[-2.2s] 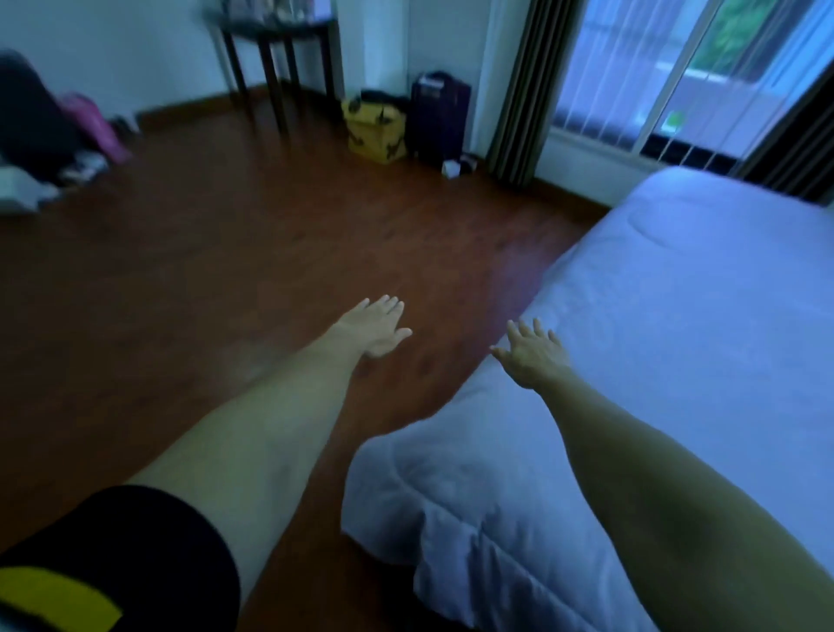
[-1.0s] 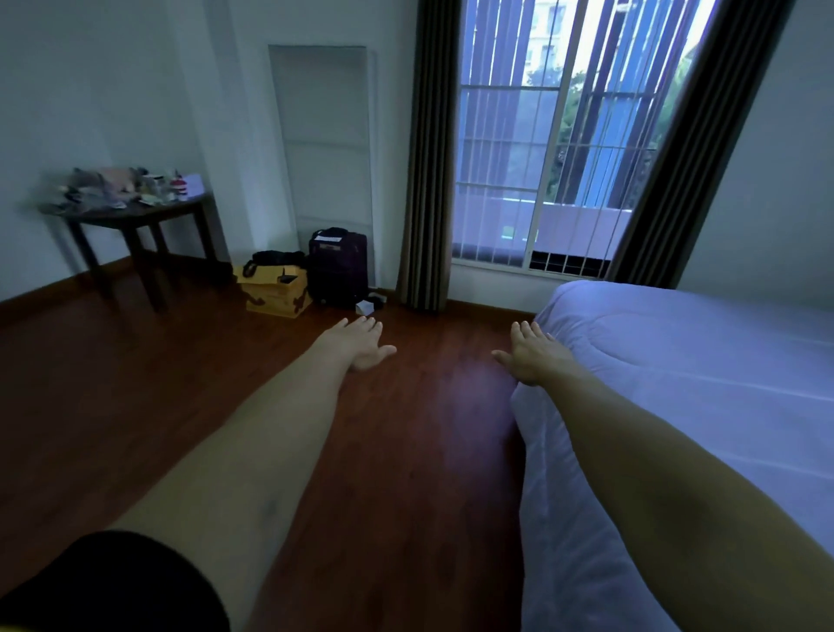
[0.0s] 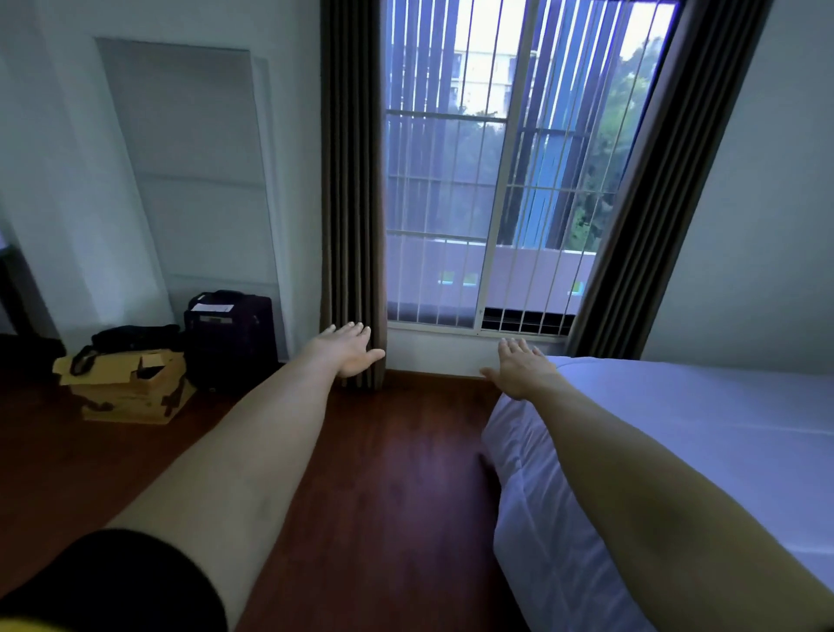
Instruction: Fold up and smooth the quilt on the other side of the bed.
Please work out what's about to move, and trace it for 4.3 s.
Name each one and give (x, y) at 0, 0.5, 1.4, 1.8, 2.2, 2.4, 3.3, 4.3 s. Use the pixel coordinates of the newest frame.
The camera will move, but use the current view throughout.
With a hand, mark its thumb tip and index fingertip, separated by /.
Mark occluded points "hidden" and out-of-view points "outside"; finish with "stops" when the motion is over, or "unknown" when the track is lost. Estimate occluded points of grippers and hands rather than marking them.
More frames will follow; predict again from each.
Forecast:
lavender quilt: (704, 443) (704, 443) (704, 443) (704, 443) (707, 444) (698, 463) (673, 455) (670, 504)
left hand: (381, 350)/(365, 323) (421, 282)/(413, 269) (527, 295)/(528, 292) (553, 331)/(559, 330) (574, 360)/(566, 367) (577, 370)/(570, 377) (583, 351)/(587, 352) (594, 374)/(611, 372)
right hand: (483, 366)/(505, 338) (494, 306)/(511, 293) (567, 323)/(584, 323) (585, 346)/(604, 348) (583, 365)/(605, 377) (584, 366)/(607, 376) (589, 371)/(611, 379) (618, 413)/(631, 428)

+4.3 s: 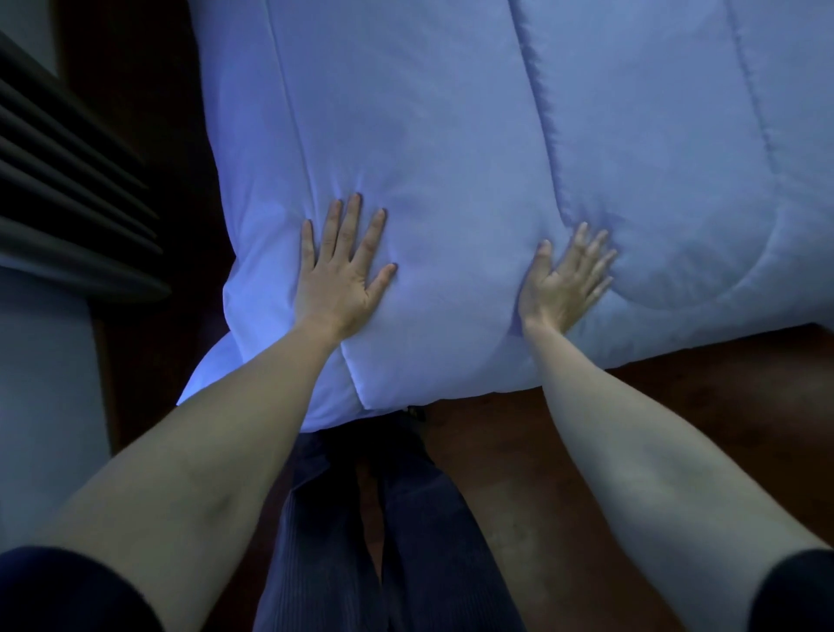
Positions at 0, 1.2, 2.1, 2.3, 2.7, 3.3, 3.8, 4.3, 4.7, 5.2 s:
lavender quilt: (508, 182) (476, 111) outside outside outside outside outside outside outside outside
left hand: (387, 262)/(373, 208) (298, 151)/(282, 100) outside outside outside outside outside outside outside outside
right hand: (550, 246)/(589, 233) (371, 209)/(401, 171) outside outside outside outside outside outside outside outside

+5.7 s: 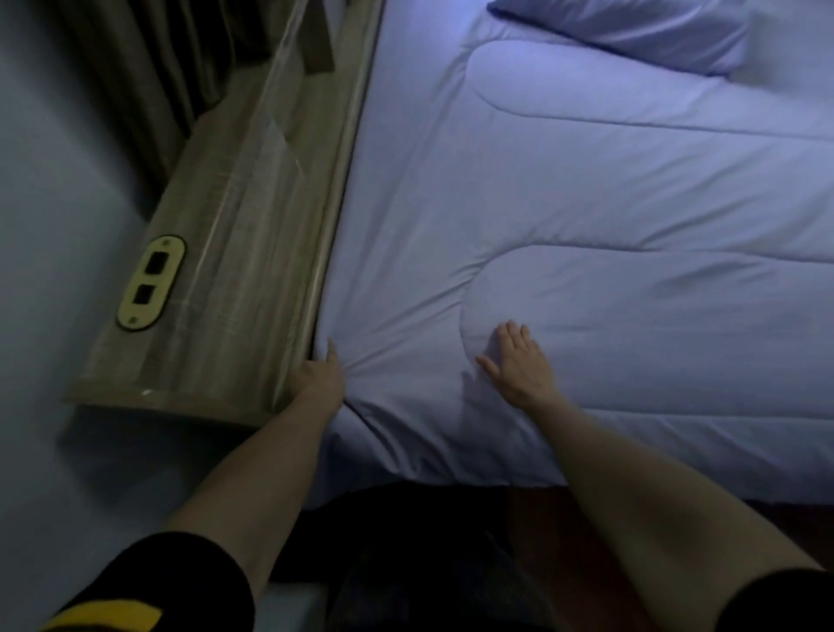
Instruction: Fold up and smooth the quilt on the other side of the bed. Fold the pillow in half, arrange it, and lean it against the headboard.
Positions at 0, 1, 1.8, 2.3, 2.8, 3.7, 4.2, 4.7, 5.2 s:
lavender quilt: (586, 248) (546, 322) (550, 315) (575, 301) (677, 295) (711, 297) (745, 167) stops
left hand: (340, 344)/(316, 360) (428, 428)/(422, 353) (515, 377)/(520, 337) (533, 370)/(540, 333) (698, 378)/(707, 346) (716, 387)/(717, 348) (731, 396)/(725, 359) outside outside
right hand: (480, 354)/(506, 323) (490, 419)/(520, 376) (623, 434)/(601, 450) (653, 471)/(631, 479) (790, 448)/(766, 471) (798, 413)/(833, 419) (817, 450)/outside outside outside

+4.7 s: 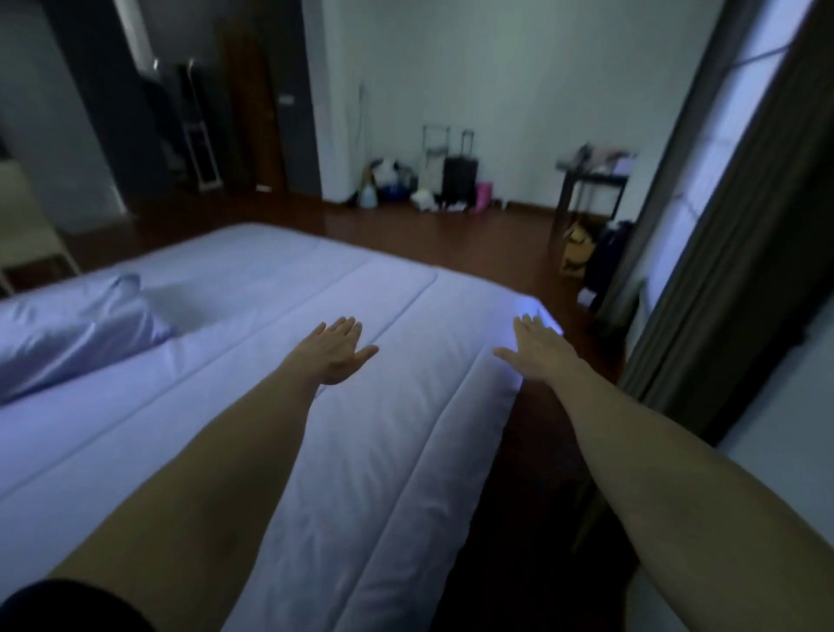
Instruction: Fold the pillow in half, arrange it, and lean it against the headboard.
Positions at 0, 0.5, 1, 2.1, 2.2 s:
left hand: (376, 341)/(360, 314) (494, 247)/(475, 225) (549, 205)/(531, 191) (562, 159)/(548, 153) (564, 157)/(550, 151)
right hand: (498, 341)/(524, 312) (588, 260)/(613, 236) (607, 222)/(625, 204) (603, 168)/(613, 157) (601, 164)/(611, 154)

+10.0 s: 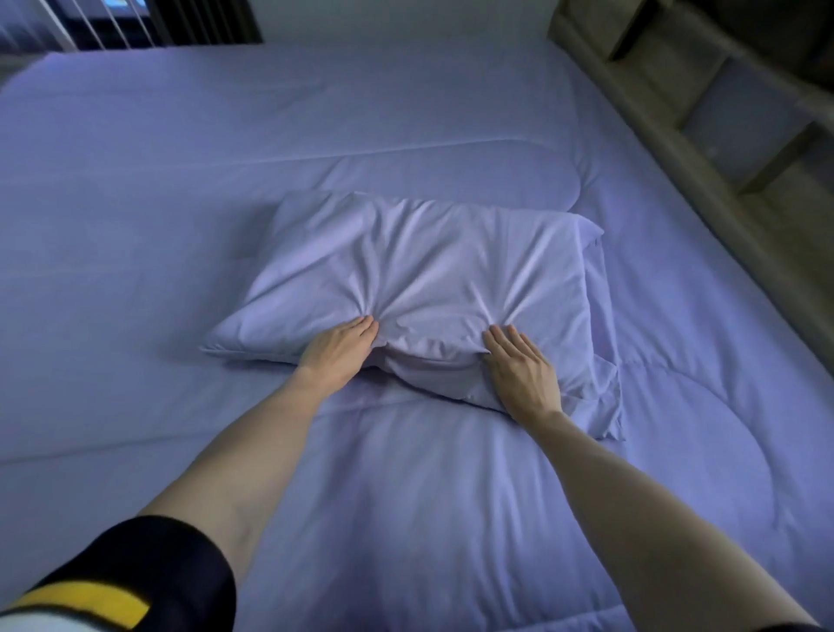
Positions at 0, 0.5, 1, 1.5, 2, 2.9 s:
lavender pillow: (427, 297) (441, 353) (461, 440) (444, 422) (444, 434) (443, 419)
left hand: (363, 337)/(377, 310) (385, 428)/(387, 417) (427, 593)/(416, 544) (258, 506)/(241, 506) (200, 525)/(194, 520) (313, 411)/(275, 378)
right hand: (490, 355)/(491, 344) (535, 403)/(521, 407) (563, 527)/(551, 480) (627, 460)/(642, 457) (688, 478)/(687, 476) (539, 377)/(577, 344)

